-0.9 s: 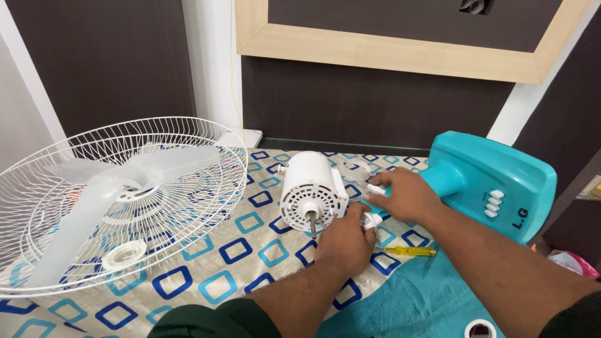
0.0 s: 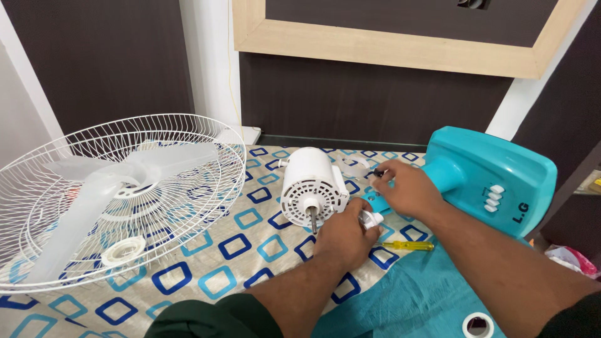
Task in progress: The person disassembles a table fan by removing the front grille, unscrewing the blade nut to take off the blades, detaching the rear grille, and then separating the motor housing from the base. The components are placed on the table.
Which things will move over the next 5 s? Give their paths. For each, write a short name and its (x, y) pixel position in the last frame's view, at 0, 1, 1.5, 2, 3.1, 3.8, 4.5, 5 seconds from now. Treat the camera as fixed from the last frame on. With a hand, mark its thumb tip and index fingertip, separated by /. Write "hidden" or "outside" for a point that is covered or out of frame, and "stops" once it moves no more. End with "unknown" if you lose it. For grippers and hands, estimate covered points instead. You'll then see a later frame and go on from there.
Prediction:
small white plastic wing knob: (386, 179) (375, 177) (378, 186) stops
right hand: (378, 186)/(380, 177) (374, 185)/(381, 173) (378, 191)/(381, 177) (378, 191)/(384, 181) (374, 193)/(372, 182) (373, 194)/(373, 179) (377, 191)/(369, 186) (389, 190)/(387, 189)

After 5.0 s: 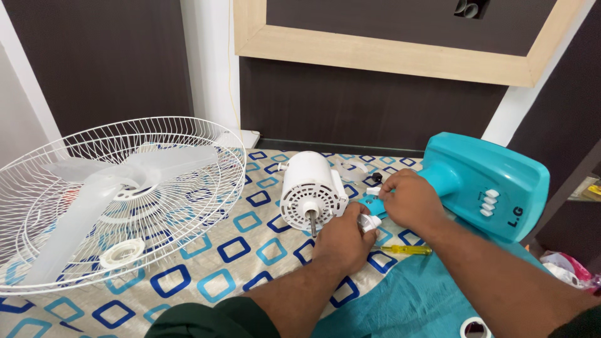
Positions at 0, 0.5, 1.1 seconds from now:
right hand: (387, 195)/(384, 194) (380, 201)/(373, 202) (368, 203)/(367, 196)

